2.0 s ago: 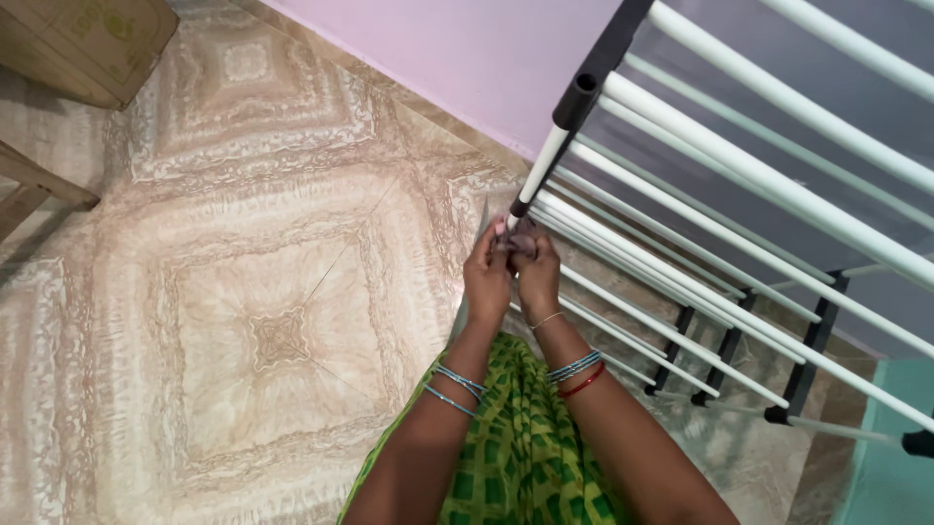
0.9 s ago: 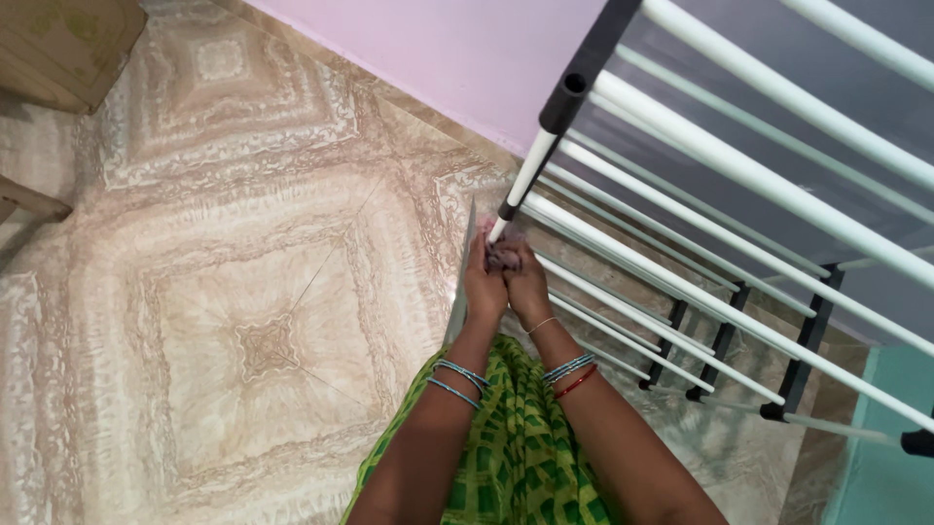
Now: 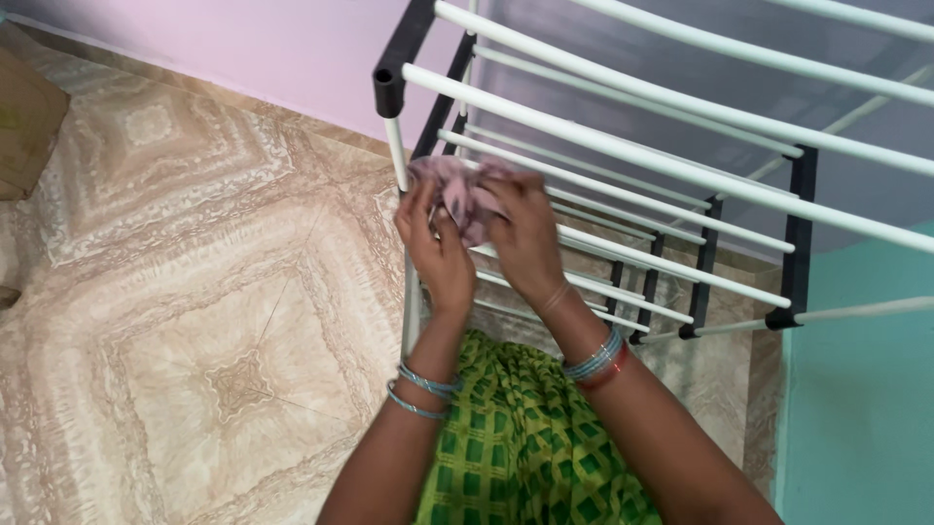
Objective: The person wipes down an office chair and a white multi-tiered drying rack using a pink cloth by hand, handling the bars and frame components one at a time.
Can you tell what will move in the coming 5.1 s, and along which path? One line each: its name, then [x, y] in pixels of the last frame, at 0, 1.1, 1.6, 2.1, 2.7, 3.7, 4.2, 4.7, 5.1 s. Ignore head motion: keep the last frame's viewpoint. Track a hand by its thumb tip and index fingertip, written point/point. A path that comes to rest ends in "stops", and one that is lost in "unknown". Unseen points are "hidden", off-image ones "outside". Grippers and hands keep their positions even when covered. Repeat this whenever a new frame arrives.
pink cloth: [463, 195] [676, 260] [735, 341] outside [798, 289] [796, 279] [787, 203] [800, 173] [788, 274]
left hand: [444, 216]/[438, 188] [675, 294]/[673, 261] [723, 343]/[726, 328] [933, 298]/outside [785, 348]/[789, 317] [769, 307]/[777, 260] [765, 304]/[765, 262] [763, 307]/[759, 268] [756, 304]/[757, 269]
right hand: [496, 224]/[483, 189] [689, 285]/[692, 259] [757, 363]/[764, 336] outside [770, 337]/[796, 315] [816, 289]/[807, 282] [794, 197]/[791, 184] [792, 173]/[785, 171] [785, 272]/[787, 263]

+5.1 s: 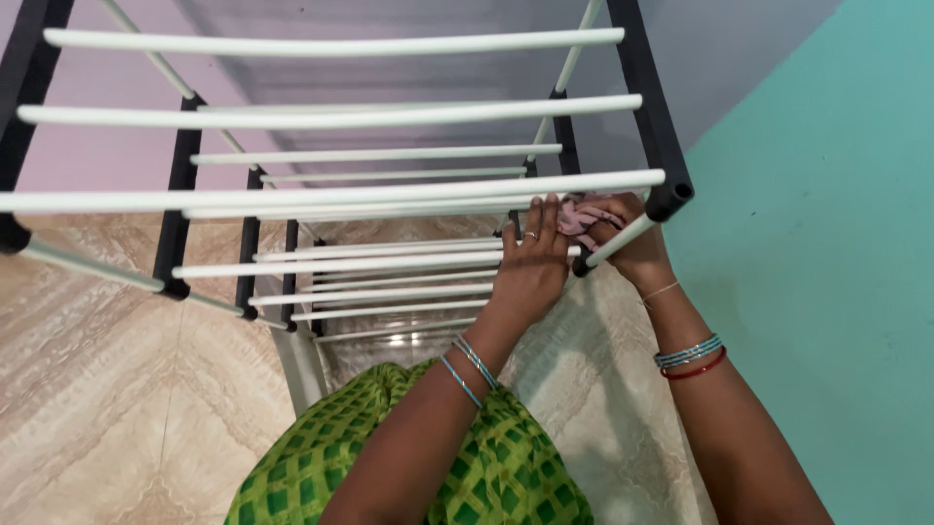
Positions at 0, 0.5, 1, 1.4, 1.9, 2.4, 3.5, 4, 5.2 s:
pink cloth: [584, 220] [603, 212] [613, 255] [559, 303] [570, 284] [568, 293] [549, 256] [544, 222] [545, 192]
left hand: [569, 259]/[560, 224] [511, 271]/[531, 221] [494, 273]/[523, 223] [492, 273]/[516, 226] [493, 274]/[523, 226] [491, 273]/[525, 227] [524, 317]/[526, 275] [543, 326]/[537, 269] [554, 322]/[543, 270]
right hand: [580, 220]/[580, 210] [611, 220]/[608, 208] [620, 252]/[619, 234] [562, 298]/[567, 278] [571, 281]/[577, 261] [576, 287]/[569, 267] [562, 279]/[561, 278] [543, 215]/[543, 211] [546, 214]/[542, 204]

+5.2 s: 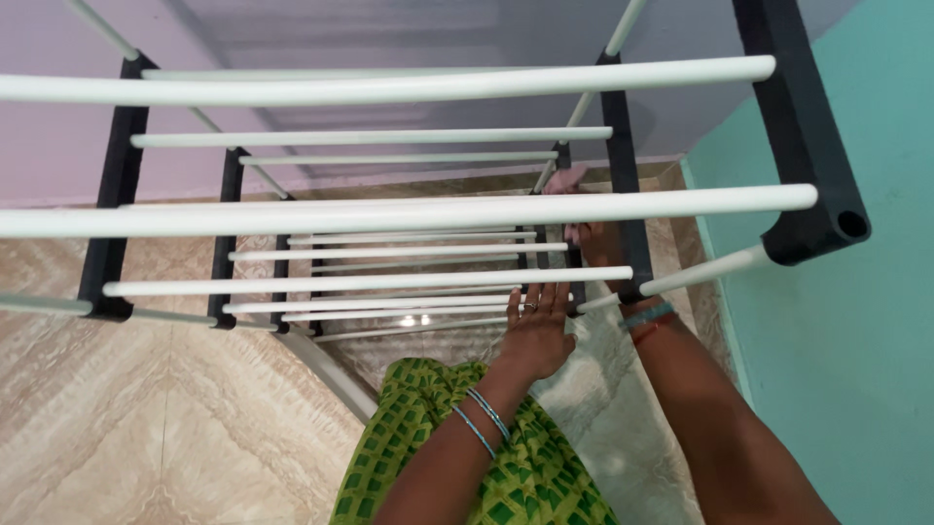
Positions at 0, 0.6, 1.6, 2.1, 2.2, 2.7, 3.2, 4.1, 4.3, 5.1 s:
pink cloth: [566, 190] [561, 174] [563, 165] [564, 187] [567, 235] [568, 230] [569, 269] [582, 292] [567, 297] [519, 283]
left hand: [575, 339]/[562, 280] [584, 331]/[569, 270] [588, 329]/[571, 263] [589, 331]/[570, 265] [589, 332]/[568, 267] [521, 343]/[519, 291] [515, 356]/[507, 298] [507, 353]/[507, 296] [506, 354]/[508, 297] [440, 366]/[410, 310]
right hand: [567, 215]/[562, 203] [565, 182]/[558, 168] [563, 177]/[559, 175] [574, 229]/[563, 208] [581, 259]/[568, 236] [573, 261]/[558, 238] [585, 296]/[568, 267] [587, 296]/[608, 267] [565, 304]/[584, 278] [531, 294]/[537, 262]

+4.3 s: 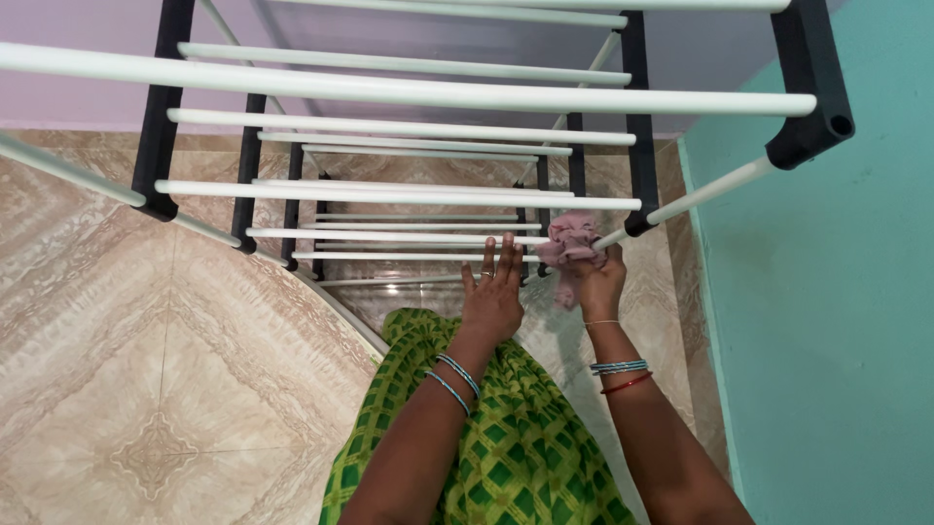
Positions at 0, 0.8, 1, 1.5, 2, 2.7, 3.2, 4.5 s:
pink cloth: [572, 248] [531, 227] [533, 199] [433, 213] [268, 225] [217, 217] [222, 247] [194, 131]
left hand: [511, 298]/[516, 243] [448, 305]/[422, 249] [435, 284]/[391, 238] [340, 256]/[326, 241] [215, 275]/[219, 245] [220, 270]/[226, 247] [204, 267]/[214, 238] [194, 270]/[209, 237]
right hand: [570, 254]/[590, 230] [542, 239]/[550, 208] [545, 241]/[544, 221] [429, 250]/[415, 222] [282, 254]/[265, 224] [200, 173]/[192, 190] [224, 230]/[229, 221] [187, 120]/[187, 121]

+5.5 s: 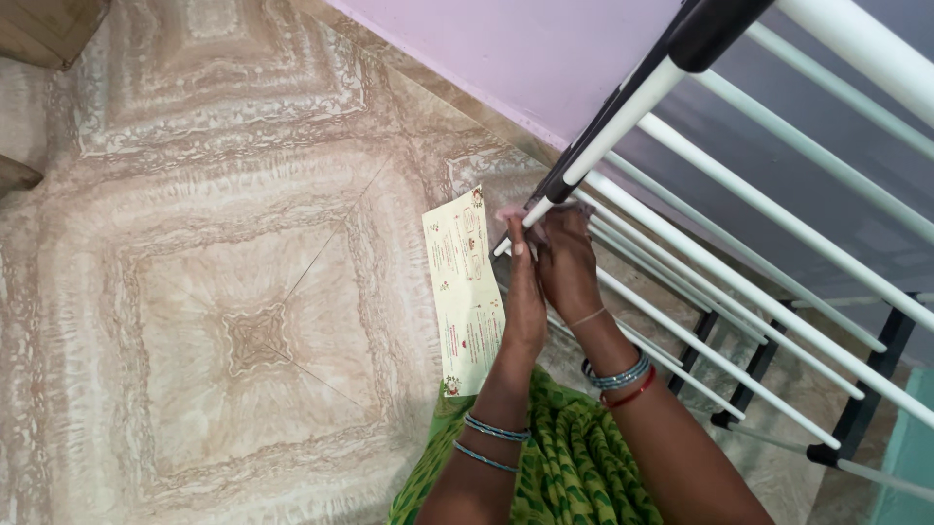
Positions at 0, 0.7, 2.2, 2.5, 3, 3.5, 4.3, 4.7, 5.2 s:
pink cloth: [537, 216] [520, 196] [675, 315] [761, 378] [652, 284] [555, 184] [724, 300] [796, 364] [707, 320]
left hand: [517, 244]/[517, 214] [486, 245]/[506, 218] [496, 244]/[517, 220] [503, 248]/[516, 227] [543, 250]/[556, 234] [548, 246]/[561, 222] [570, 254]/[562, 224] [575, 255]/[568, 225] [588, 256]/[590, 230]
right hand: [538, 240]/[533, 216] [533, 213]/[536, 174] [693, 346]/[681, 323] [764, 410]/[777, 372] [649, 319]/[655, 279] [561, 176]/[571, 148] [716, 296]/[704, 282] [837, 344]/[803, 349] [732, 317]/[722, 303]

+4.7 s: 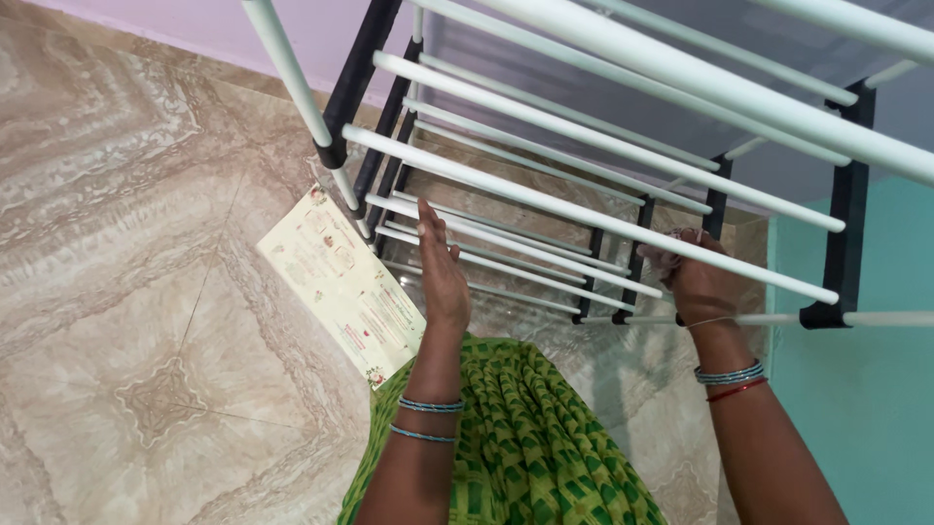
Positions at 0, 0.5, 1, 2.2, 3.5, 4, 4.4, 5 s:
pink cloth: [665, 255] [583, 242] [651, 197] [418, 120] [571, 186] [384, 157] [367, 188] [621, 273]
left hand: [422, 229]/[419, 200] [437, 224]/[443, 197] [447, 229]/[462, 205] [431, 233]/[451, 211] [424, 238]/[437, 215] [397, 248]/[412, 224] [381, 251]/[390, 226] [423, 246]/[448, 234]
right hand: [691, 225]/[666, 239] [602, 232]/[592, 222] [649, 183]/[647, 191] [430, 142]/[417, 126] [554, 224]/[543, 194] [392, 203]/[361, 175] [384, 235]/[368, 189] [641, 302]/[633, 278]

